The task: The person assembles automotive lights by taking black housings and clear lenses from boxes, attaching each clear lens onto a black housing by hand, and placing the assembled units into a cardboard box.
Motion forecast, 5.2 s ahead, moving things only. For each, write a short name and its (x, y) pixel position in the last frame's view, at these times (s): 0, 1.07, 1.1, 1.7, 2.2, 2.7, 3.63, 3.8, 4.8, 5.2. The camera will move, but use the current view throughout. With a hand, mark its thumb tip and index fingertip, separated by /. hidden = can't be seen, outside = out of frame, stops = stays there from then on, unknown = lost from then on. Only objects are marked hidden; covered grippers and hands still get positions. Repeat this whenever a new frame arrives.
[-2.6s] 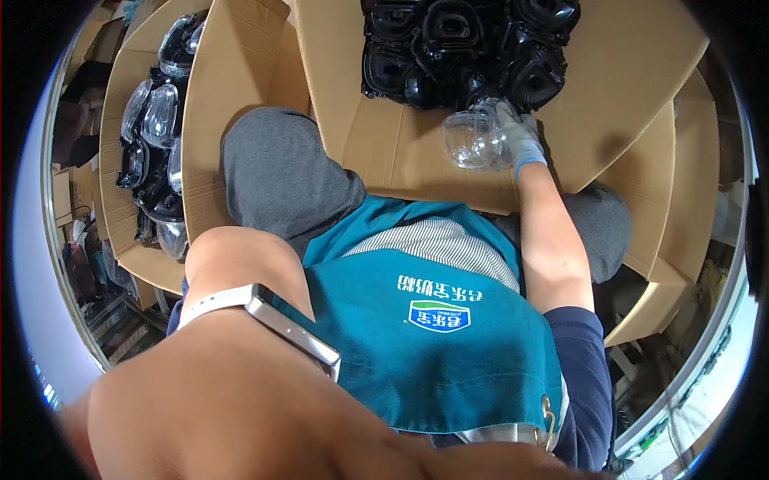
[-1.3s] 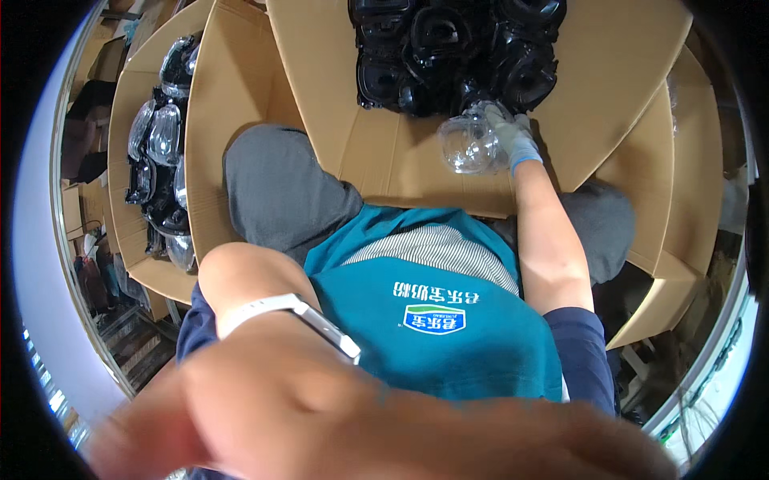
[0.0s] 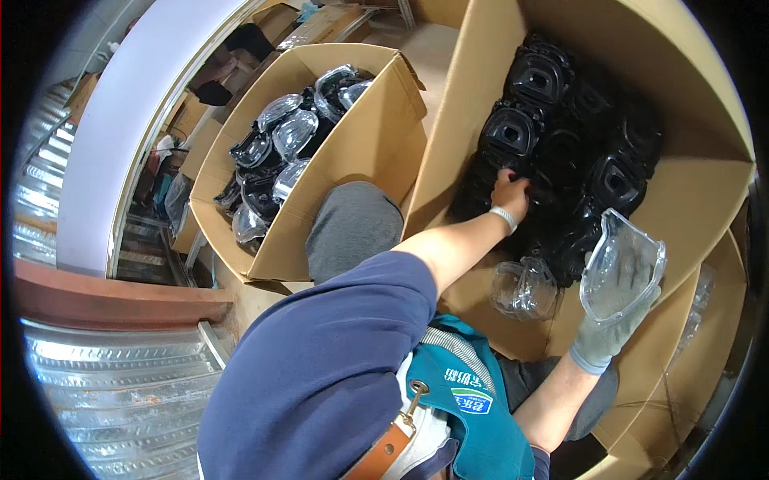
clear plastic lens: (621, 264) (568, 264) (568, 264) (565, 254) (549, 264) (580, 245) (533, 249) (532, 254) (524, 251) (312, 106)
black plastic housing: (514, 180) (545, 268) (545, 268) (540, 264) (542, 261) (576, 258) (541, 243) (539, 248) (533, 246) (326, 100)
left hand: (524, 189)/(526, 180) (555, 252)/(568, 224) (553, 250)/(567, 223) (554, 269)/(554, 222) (549, 259)/(558, 222) (538, 235)/(556, 222) (499, 179)/(525, 187) (495, 187)/(519, 199) (490, 182)/(515, 202) (249, 110)/(271, 89)
right hand: (618, 278)/(644, 242) (577, 286)/(598, 251) (575, 284)/(599, 251) (565, 274)/(590, 241) (581, 266)/(570, 233) (553, 258)/(606, 252) (583, 265)/(574, 249) (579, 271)/(567, 263) (513, 276)/(542, 274) (538, 252)/(572, 257)

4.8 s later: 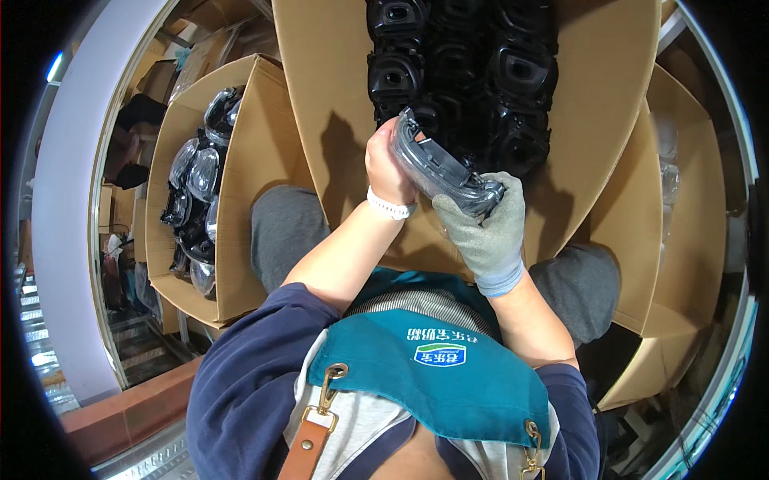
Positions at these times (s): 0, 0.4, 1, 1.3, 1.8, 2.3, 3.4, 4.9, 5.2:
clear plastic lens: (440, 175) (194, 146) (198, 123) stops
black plastic housing: (447, 166) (201, 134) hidden hidden hidden hidden hidden hidden hidden
clear plastic lens: hidden (470, 211) (486, 184) (566, 161) (524, 160) (489, 166) (479, 156) (495, 142) (460, 140)
black plastic housing: hidden hidden hidden (397, 116) (433, 146) (465, 164) (443, 166) (492, 160) (468, 153)
left hand: (376, 126)/(411, 133) (142, 180)/(153, 152) (402, 172)/(399, 153) (420, 130)/(392, 122) (420, 127)/(437, 120) (458, 148)/(441, 103) (445, 153)/(440, 122) (448, 137)/(456, 143) (403, 115)/(438, 108)
right hand: (437, 205)/(470, 188) (474, 170)/(513, 161) (481, 187)/(511, 155) (615, 165)/(581, 121) (551, 132)/(540, 114) (523, 155)/(490, 127) (475, 178)/(506, 131) (510, 147)/(540, 139) (462, 173)/(525, 131)

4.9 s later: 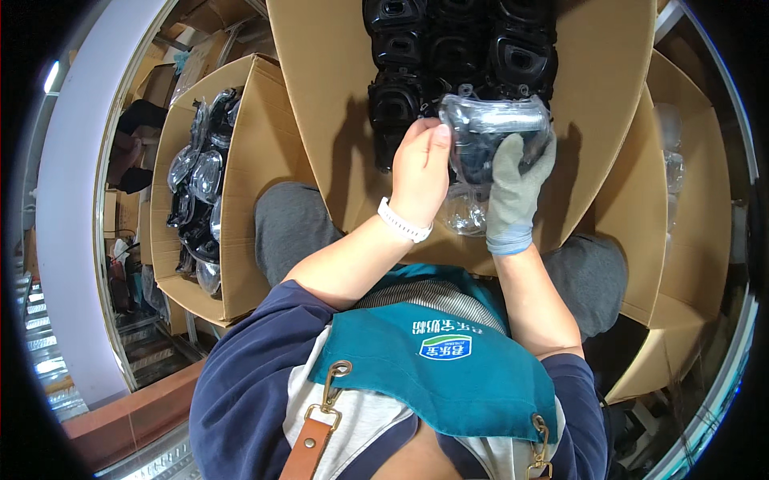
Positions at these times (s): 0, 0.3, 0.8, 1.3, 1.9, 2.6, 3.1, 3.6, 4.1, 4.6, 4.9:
clear plastic lens: (495, 132) (459, 131) (449, 141) (439, 141) (422, 143) (437, 170) (432, 171) (423, 173) (181, 165) (152, 156) hidden
black plastic housing: (493, 150) (468, 143) (462, 141) (452, 139) (436, 141) (445, 160) (440, 161) (430, 163) (184, 167) (152, 159) (161, 143)
left hand: (447, 128)/(456, 134) (402, 108)/(436, 100) (396, 114)/(435, 101) (398, 108)/(441, 96) (370, 102)/(403, 111) (383, 115)/(416, 127) (377, 112)/(409, 133) (359, 123)/(387, 136) (149, 192)/(158, 165) (138, 188)/(143, 161) (183, 130)/(171, 140)
right hand: (510, 136)/(541, 128) (462, 164)/(524, 120) (494, 154)/(487, 156) (481, 171)/(477, 174) (456, 186)/(470, 174) (485, 179)/(484, 170) (471, 194)/(479, 176) (431, 214)/(460, 177) (466, 188)/(492, 176) (484, 188)/(500, 170) (484, 191)/(503, 171)

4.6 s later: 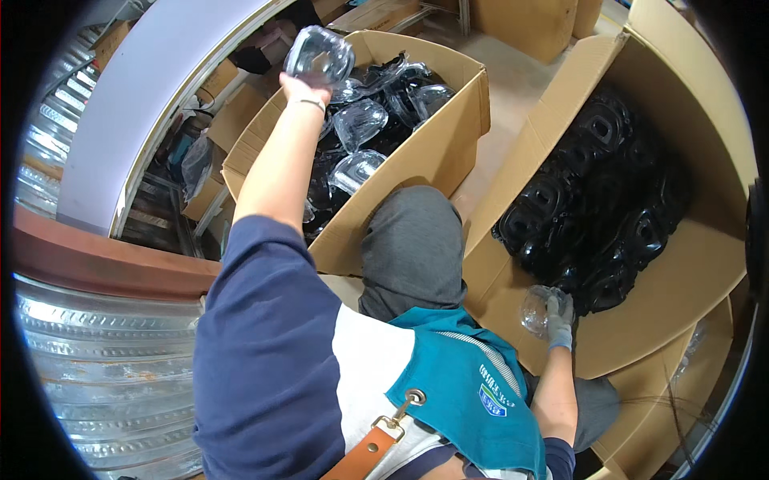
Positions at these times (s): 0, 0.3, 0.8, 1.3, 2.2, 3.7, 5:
black plastic housing: (320, 60) (358, 59) hidden hidden hidden hidden hidden
clear plastic lens: (540, 310) (541, 311) (621, 334) (639, 370) (630, 302) (601, 282) (586, 265)
black plastic housing: hidden hidden (562, 254) (564, 270) (601, 286) (574, 276) (585, 275)
left hand: (283, 71)/(306, 54) (392, 70)/(368, 65) (571, 259)/(568, 233) (561, 290)/(564, 279) (607, 261)/(605, 241) (594, 254)/(595, 243) (556, 209)/(584, 223)
right hand: (550, 298)/(566, 292) (550, 301)/(569, 295) (647, 345)/(646, 312) (661, 394)/(653, 350) (629, 316)/(641, 280) (590, 299)/(622, 280) (560, 281)/(626, 298)

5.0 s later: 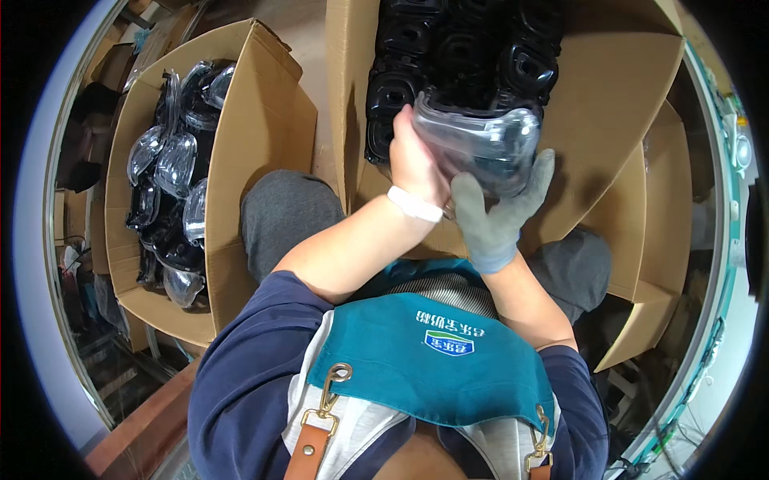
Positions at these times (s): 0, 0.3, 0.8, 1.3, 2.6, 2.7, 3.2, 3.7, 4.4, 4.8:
clear plastic lens: (477, 142) (461, 143) (458, 158) (463, 164) (237, 192) (198, 191) (134, 255) hidden hidden hidden
black plastic housing: (483, 154) (476, 145) (468, 142) (472, 152) (229, 190) (193, 189) (124, 257) (134, 251) stops
clear plastic lens: (466, 207) (466, 207) (466, 207) (466, 207) (433, 174) (434, 174) (433, 177) (490, 153) (589, 147) (492, 178)
black plastic housing: hidden hidden hidden hidden hidden hidden hidden hidden (407, 128) (508, 150)
left hand: (403, 104)/(447, 98) (404, 101)/(441, 95) (382, 92)/(423, 109) (381, 97)/(425, 120) (177, 182)/(206, 167) (148, 208)/(164, 178) (120, 253)/(124, 252) (436, 169)/(431, 159) (405, 124)/(391, 120) (489, 149)/(472, 110)
right hand: (457, 178)/(550, 150) (518, 177)/(502, 161) (536, 160)/(504, 155) (532, 187)/(520, 164) (432, 209)/(442, 186) (433, 206)/(446, 184) (433, 202)/(456, 175) (503, 165)/(506, 143) (627, 157)/(617, 116) (535, 141)/(509, 118)

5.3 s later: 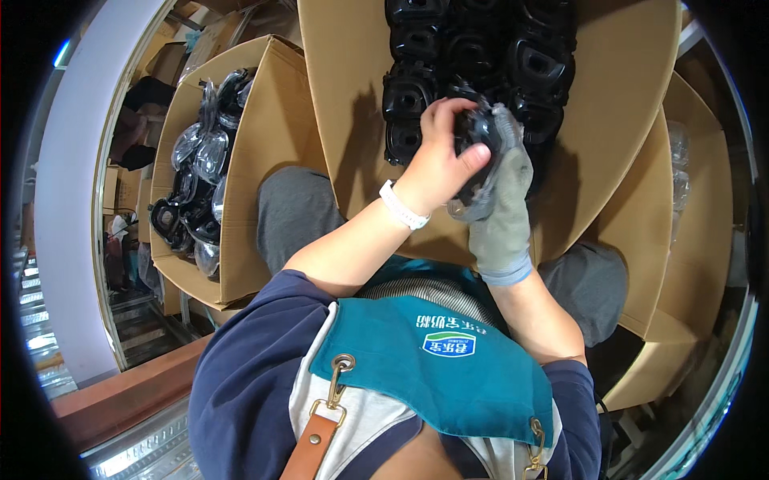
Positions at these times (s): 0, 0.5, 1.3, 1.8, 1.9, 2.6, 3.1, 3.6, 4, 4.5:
clear plastic lens: (500, 156) (479, 147) (481, 125) (445, 139) (440, 135) (438, 131) (437, 157) (437, 157) (387, 189) (252, 198)
black plastic housing: (473, 150) (458, 166) (485, 141) (457, 136) (453, 133) (450, 132) (445, 147) (445, 147) (394, 174) (250, 186)
left hand: (484, 151)/(467, 105) (467, 148)/(465, 122) (413, 123)/(446, 121) (404, 101)/(438, 91) (398, 101)/(435, 88) (392, 100)/(429, 87) (376, 112)/(413, 117) (366, 110)/(406, 117) (304, 139)/(345, 139) (238, 174)/(242, 182)
right hand: (511, 157)/(503, 127) (467, 171)/(501, 127) (468, 152)/(527, 109) (484, 156)/(491, 172) (478, 159)/(485, 172) (455, 171)/(478, 174) (487, 157)/(476, 167) (432, 195)/(472, 171) (493, 157)/(511, 137) (412, 200)/(426, 167)

